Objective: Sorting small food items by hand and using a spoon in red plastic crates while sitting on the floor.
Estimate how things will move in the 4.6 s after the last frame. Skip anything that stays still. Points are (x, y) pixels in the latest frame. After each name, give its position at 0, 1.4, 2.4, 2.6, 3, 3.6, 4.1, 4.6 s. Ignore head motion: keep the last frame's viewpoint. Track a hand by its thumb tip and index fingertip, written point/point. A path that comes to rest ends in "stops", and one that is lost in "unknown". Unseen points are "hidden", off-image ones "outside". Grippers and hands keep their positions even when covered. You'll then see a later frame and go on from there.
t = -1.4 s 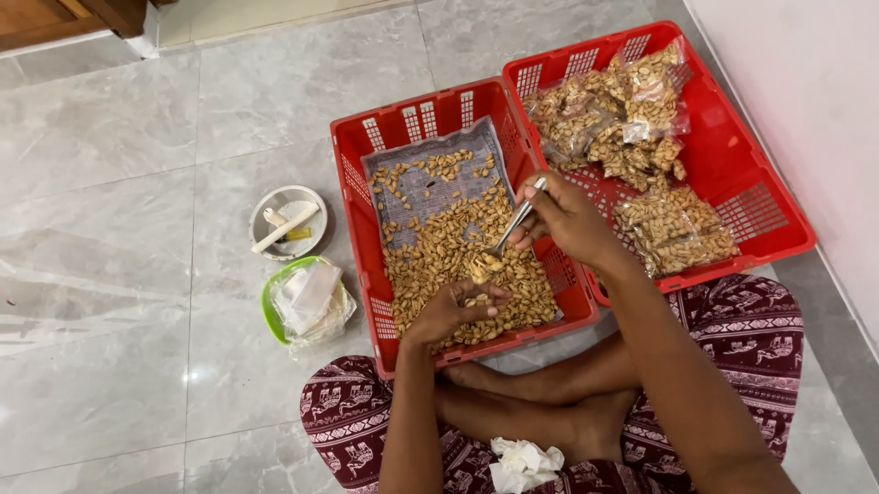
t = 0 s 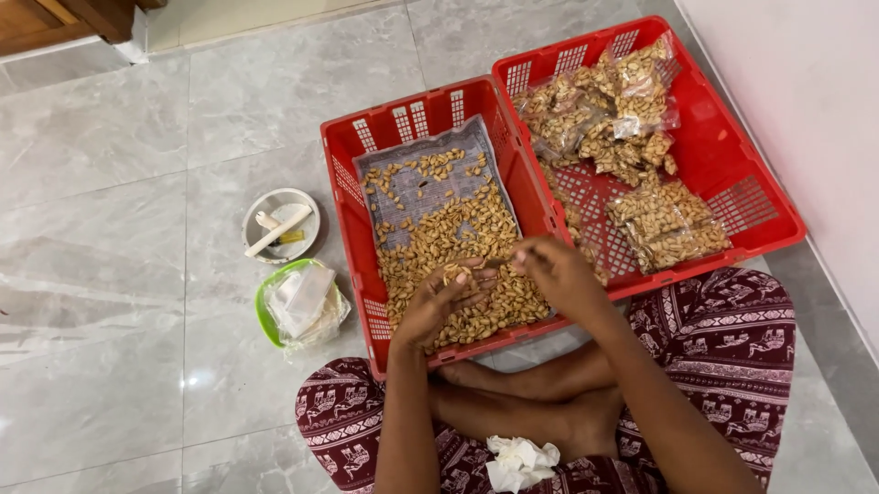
metal spoon: (500, 261) (504, 321) stops
left hand: (464, 276)/(477, 262) (484, 292)/(475, 272) (463, 285)/(467, 282) (470, 288)/(471, 285) (469, 284)/(469, 287) (469, 279)/(470, 271) (462, 281)/(464, 278) (462, 278)/(458, 284)
right hand: (525, 255)/(516, 250) (484, 271)/(485, 271) (476, 285)/(474, 274) (479, 281)/(475, 276) (484, 274)/(482, 282) (480, 274)/(480, 275) (473, 285)/(473, 283) (473, 278)/(470, 284)

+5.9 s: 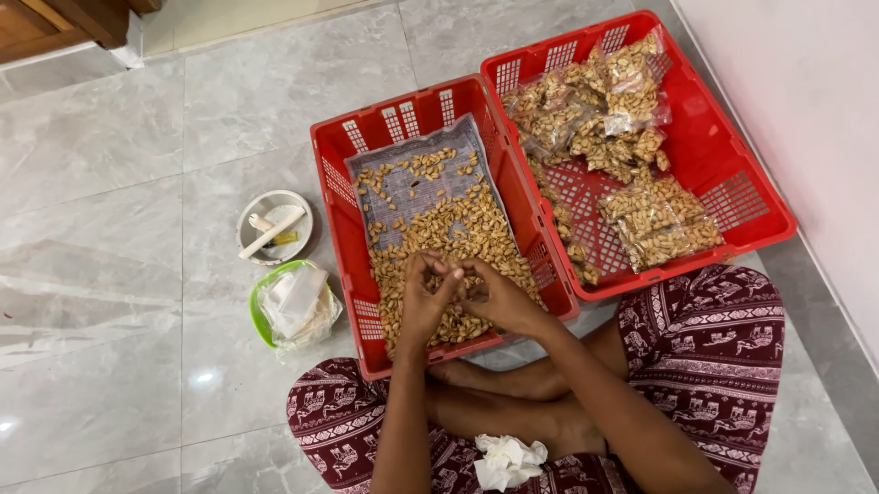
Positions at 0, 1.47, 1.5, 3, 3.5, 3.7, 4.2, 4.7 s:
left hand: (462, 270)/(444, 275) (463, 278)/(455, 281) (465, 279)/(457, 282) (466, 277)/(468, 279) (460, 274)/(462, 274) (459, 272)/(461, 273) (450, 265)/(443, 273) (469, 277)/(468, 272)
right hand: (458, 305)/(456, 268) (467, 282)/(464, 274) (469, 279)/(466, 275) (471, 282)/(475, 278) (469, 287)/(467, 286) (475, 283)/(471, 281) (461, 296)/(465, 258) (474, 299)/(459, 271)

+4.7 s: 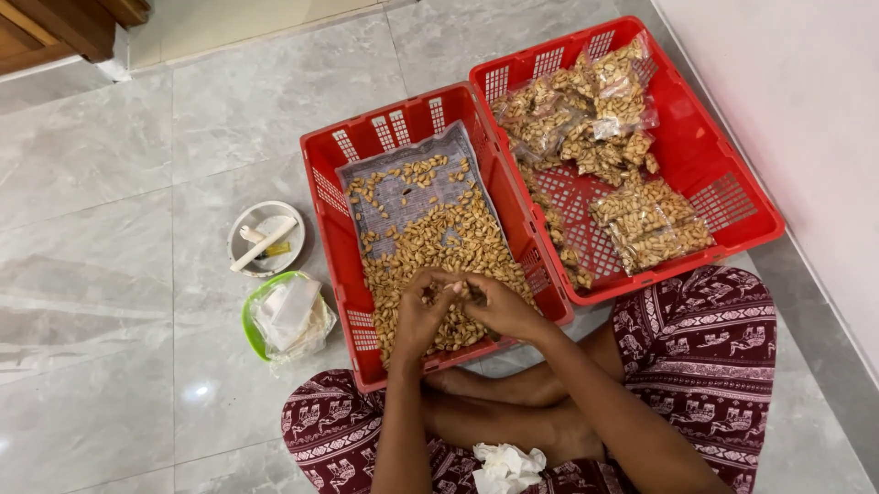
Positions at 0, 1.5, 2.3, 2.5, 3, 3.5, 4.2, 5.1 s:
left hand: (460, 285)/(459, 280) (458, 288)/(456, 291) (457, 292)/(459, 291) (458, 290)/(461, 289) (449, 281)/(453, 281) (456, 280)/(444, 269) (463, 288)/(459, 297) (462, 294)/(456, 301)
right hand: (466, 307)/(450, 280) (467, 286)/(466, 279) (465, 295)/(455, 296) (464, 295)/(457, 290) (463, 303)/(457, 277) (471, 300)/(460, 269) (460, 308)/(451, 297) (474, 291)/(471, 289)

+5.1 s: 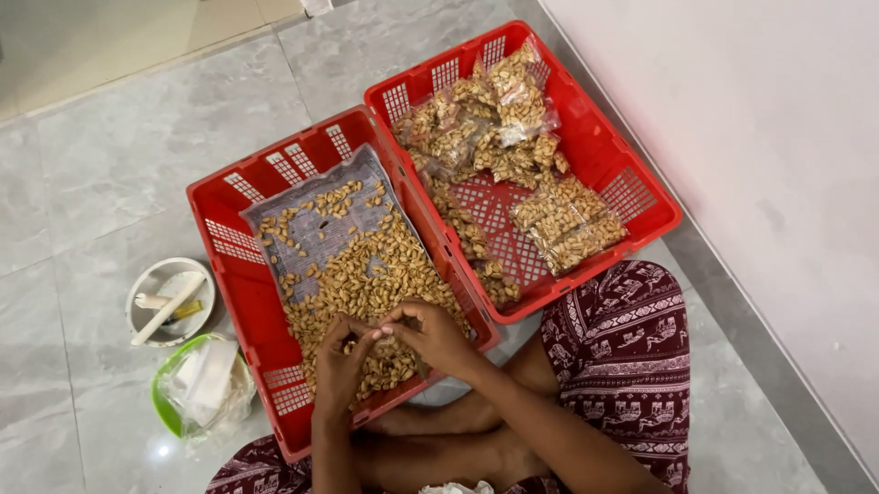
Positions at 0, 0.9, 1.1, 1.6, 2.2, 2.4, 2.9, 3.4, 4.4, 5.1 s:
small clear bag of nuts: (385, 346) (518, 237) (535, 248) (521, 276) (510, 281) (509, 283) (511, 284) (505, 281) stops
left hand: (380, 334)/(375, 342) (346, 311)/(350, 300) (350, 310)/(350, 299) (347, 313)/(346, 303) (346, 312)/(345, 304) (347, 312)/(346, 305) (348, 315)/(345, 305) (342, 314)/(342, 305) outside unknown
right hand: (388, 332)/(385, 330) (524, 234)/(521, 229) (541, 246)/(540, 245) (530, 273)/(536, 269) (523, 289)/(526, 285) (524, 295)/(525, 287) (528, 275)/(529, 240) (534, 268)/(523, 252) (388, 366)/(376, 335) (392, 346)/(388, 311)

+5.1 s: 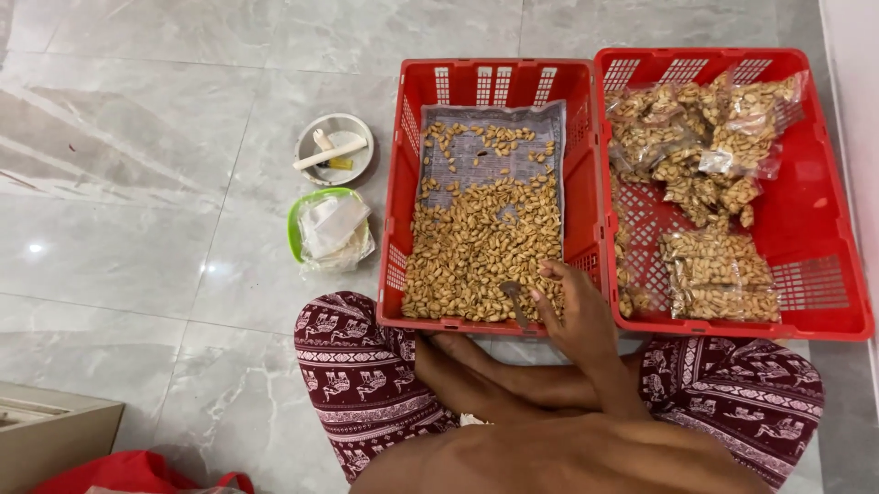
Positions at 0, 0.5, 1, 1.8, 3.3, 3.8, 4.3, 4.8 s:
small empty clear plastic bag: hidden hidden (346, 216) (345, 214) (499, 270) (499, 279) (547, 288) (541, 278)
crumpled white tissue: (474, 420) (474, 420) (474, 420) (474, 420) (474, 420) (474, 420) (529, 458) (501, 454)
right hand: (536, 294)/(547, 263) (535, 328)/(551, 266) (536, 288)/(548, 259) (541, 293)/(549, 265) (507, 281)/(508, 279) (506, 286)/(509, 285) (557, 286)/(547, 277) (552, 281)/(540, 272)

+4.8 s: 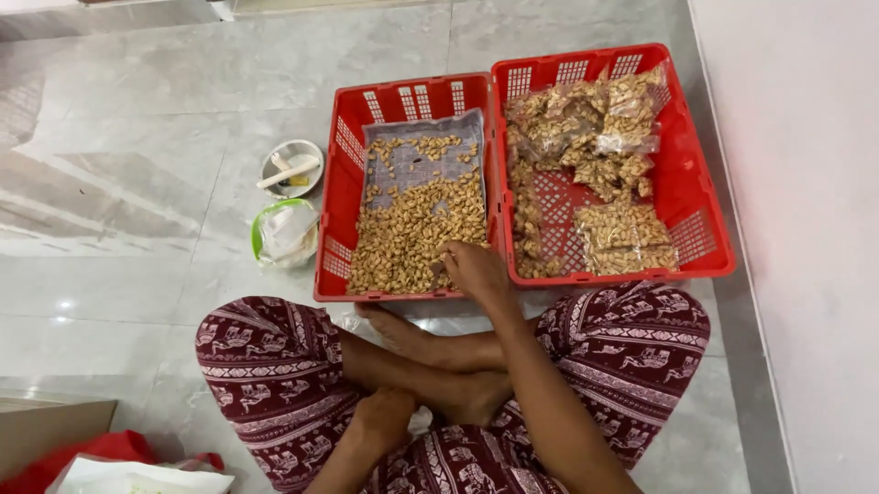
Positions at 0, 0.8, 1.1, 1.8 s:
crumpled white tissue: (418, 420) (400, 435) (386, 453) (436, 423)
left hand: (403, 428)/(405, 410) (391, 452)/(380, 420) (383, 482)/(365, 453) (426, 440)/(417, 402)

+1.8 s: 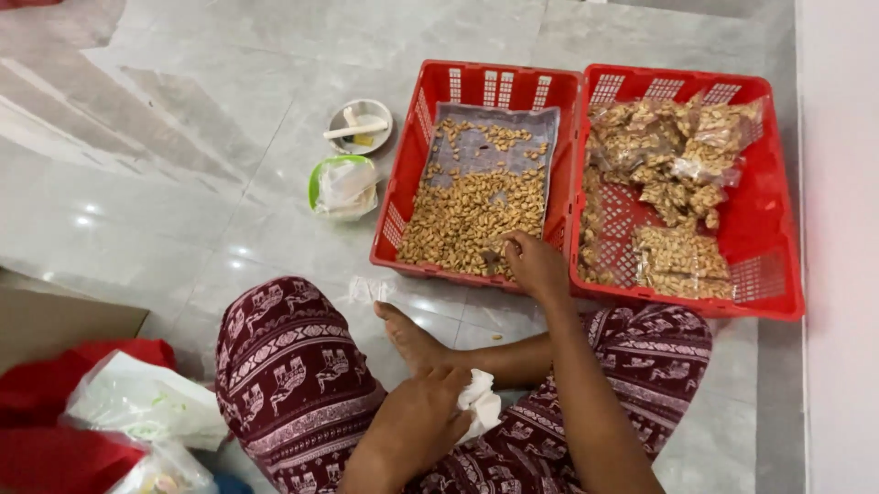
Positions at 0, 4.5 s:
crumpled white tissue: (477, 403) (486, 350)
right hand: (511, 247)/(506, 239) (637, 366)/(700, 341)

